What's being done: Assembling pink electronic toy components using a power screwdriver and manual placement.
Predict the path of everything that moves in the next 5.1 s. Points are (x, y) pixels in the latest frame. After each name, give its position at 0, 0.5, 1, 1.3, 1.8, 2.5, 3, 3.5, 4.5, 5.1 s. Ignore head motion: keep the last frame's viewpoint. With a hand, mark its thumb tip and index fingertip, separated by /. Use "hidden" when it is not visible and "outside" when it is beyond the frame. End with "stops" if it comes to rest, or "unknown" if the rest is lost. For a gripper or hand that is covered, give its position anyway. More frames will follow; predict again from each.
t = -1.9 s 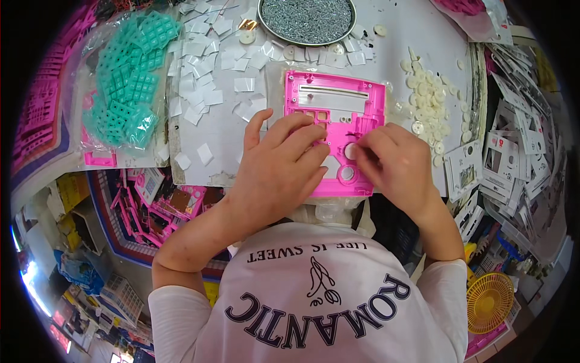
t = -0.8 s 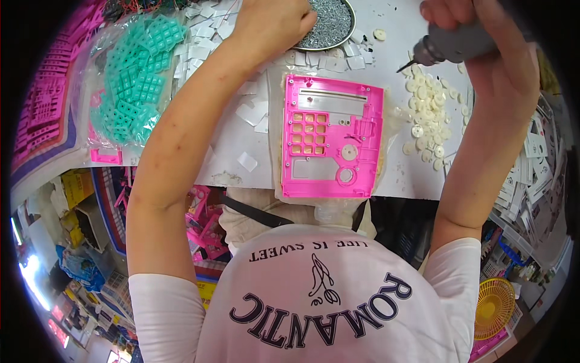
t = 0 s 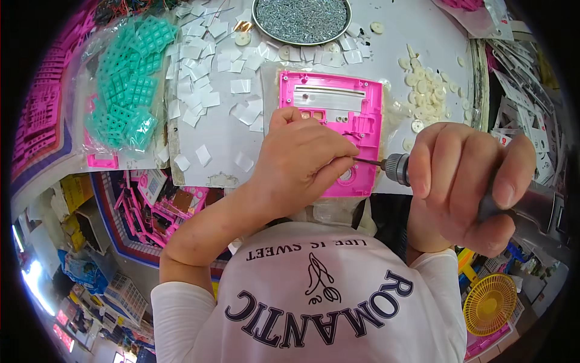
gray power screwdriver: (494, 195) (489, 195) (472, 190) (478, 144) (503, 122) (507, 88) (507, 65) stops
teal rubber keypad: hidden hidden hidden hidden hidden (326, 161) (304, 132) (302, 143) stops
brown circuit board with wires: hidden hidden hidden hidden hidden hidden hidden hidden outside (273, 119)
left hand: (345, 161)/(350, 157) (349, 162)/(352, 159) (338, 168)/(344, 151) (339, 166)/(345, 150) (144, 92)/(139, 84) (249, 147)/(244, 111) (223, 136)/(222, 108) (175, 13)/(172, 8) outside (262, 177)/(217, 92)
right hand: (496, 258)/(503, 192) (480, 269)/(488, 204) (377, 182)/(395, 159) (416, 185)/(416, 143) (501, 142)/(485, 86) (331, 164)/(326, 140) (319, 174)/(312, 110) (310, 206)/(305, 132) (354, 140)/(313, 78) (338, 136)/(283, 75)

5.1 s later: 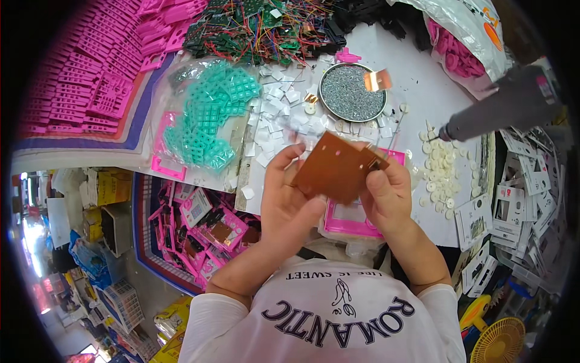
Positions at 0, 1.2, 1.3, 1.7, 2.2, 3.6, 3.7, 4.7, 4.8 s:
brown circuit board with wires: (337, 168) (326, 171) (324, 171) (340, 221) (338, 209) (353, 183) stops
left hand: (326, 202)/(302, 145) (325, 189)/(333, 168) (325, 190)/(333, 169) (325, 203)/(336, 179) (306, 211)/(316, 203) (335, 233)/(341, 196) (337, 235)/(342, 199) (346, 90)/(335, 88) (348, 88)/(337, 86)
right hand: (373, 180)/(345, 144) (377, 154)/(361, 150) (374, 152)/(361, 149) (338, 186)/(331, 189) (453, 245)/(472, 220) (364, 185)/(362, 147) (366, 183)/(365, 143) (415, 169)/(411, 140) (451, 130)/(449, 108)

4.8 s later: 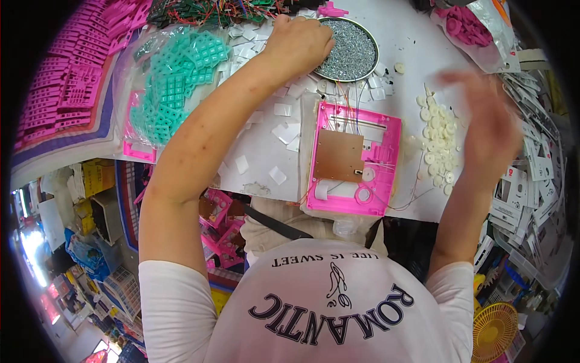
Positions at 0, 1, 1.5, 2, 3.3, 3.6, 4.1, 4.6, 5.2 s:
gray power screwdriver: hidden (499, 200) (498, 165) (485, 164) (474, 212) (465, 201) (445, 229) (456, 207) (438, 140)
left hand: (339, 45)/(326, 43) (356, 169)/(361, 161) (339, 50)/(334, 44) (348, 41)/(337, 41) (341, 185)/(340, 180) (327, 169)/(318, 167) (323, 175)/(317, 174) (335, 183)/(332, 174) (338, 200)/(329, 179)
right hand: (466, 100)/(464, 75) (467, 229)/(473, 156) (460, 163)/(459, 110) (401, 154)/(412, 118) (407, 242)/(410, 177) (380, 209)/(388, 164) (328, 210)/(349, 189) (373, 246)/(366, 183) (312, 139)/(335, 124)

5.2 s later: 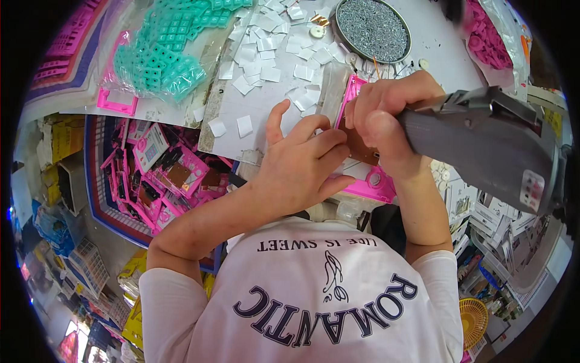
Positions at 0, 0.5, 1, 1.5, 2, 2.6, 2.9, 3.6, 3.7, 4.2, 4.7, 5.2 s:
gray power screwdriver: (467, 141) (508, 130) (516, 89) stops
left hand: (344, 181)/(340, 157) (339, 175)/(341, 164) (347, 153)/(346, 145) (343, 163)/(343, 153) (342, 161)/(346, 150) (344, 156)/(348, 149) (340, 161)/(343, 152) (349, 162)/(350, 159) (350, 160)/(352, 158) (352, 150)/(351, 149) (345, 155)/(344, 151) (344, 162)/(352, 154)
right hand: (360, 112)/(385, 101) (504, 127)/(509, 78) (364, 164)/(365, 148) (366, 158)/(370, 155) (362, 164)/(366, 159) (363, 166)/(366, 159) (365, 165)/(367, 159) (360, 170)/(365, 146) (359, 170)/(367, 147) (351, 173)/(356, 165) (352, 181)/(354, 165) (347, 180)/(349, 170)

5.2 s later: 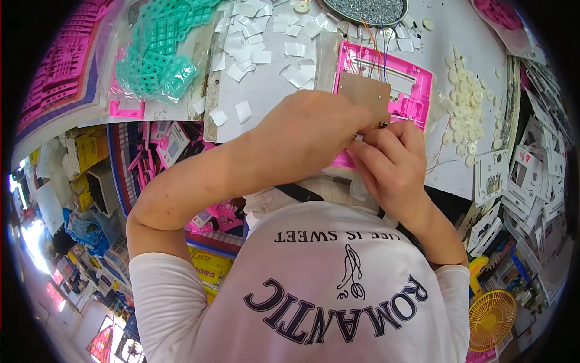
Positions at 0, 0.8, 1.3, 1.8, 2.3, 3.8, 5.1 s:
left hand: (349, 137)/(356, 128) (345, 121)/(353, 104) (310, 168)/(309, 155) (351, 149)/(358, 140) (358, 157)/(371, 149) (359, 200)/(389, 174) (369, 91)/(371, 69)
right hand: (357, 157)/(356, 146) (366, 170)/(351, 141) (369, 184)/(360, 142) (376, 187)/(364, 154) (396, 151)/(394, 128) (397, 180)/(401, 167) (386, 73)/(391, 70)

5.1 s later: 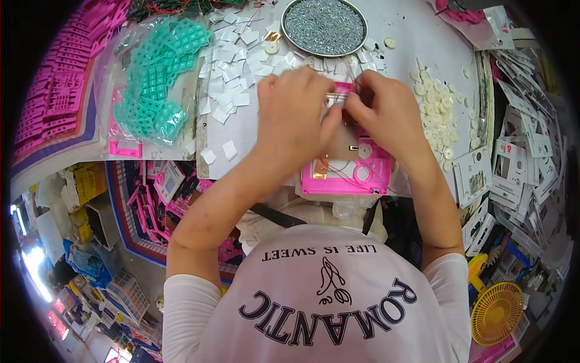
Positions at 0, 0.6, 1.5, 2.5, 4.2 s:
left hand: (337, 119)/(336, 99) (321, 80)/(312, 66) (349, 112)/(351, 108) (351, 136)/(350, 129) (353, 106)/(351, 101)
right hand: (352, 99)/(356, 95) (350, 73)/(337, 55) (364, 161)/(359, 145) (374, 150)/(375, 143) (369, 146)/(364, 124)

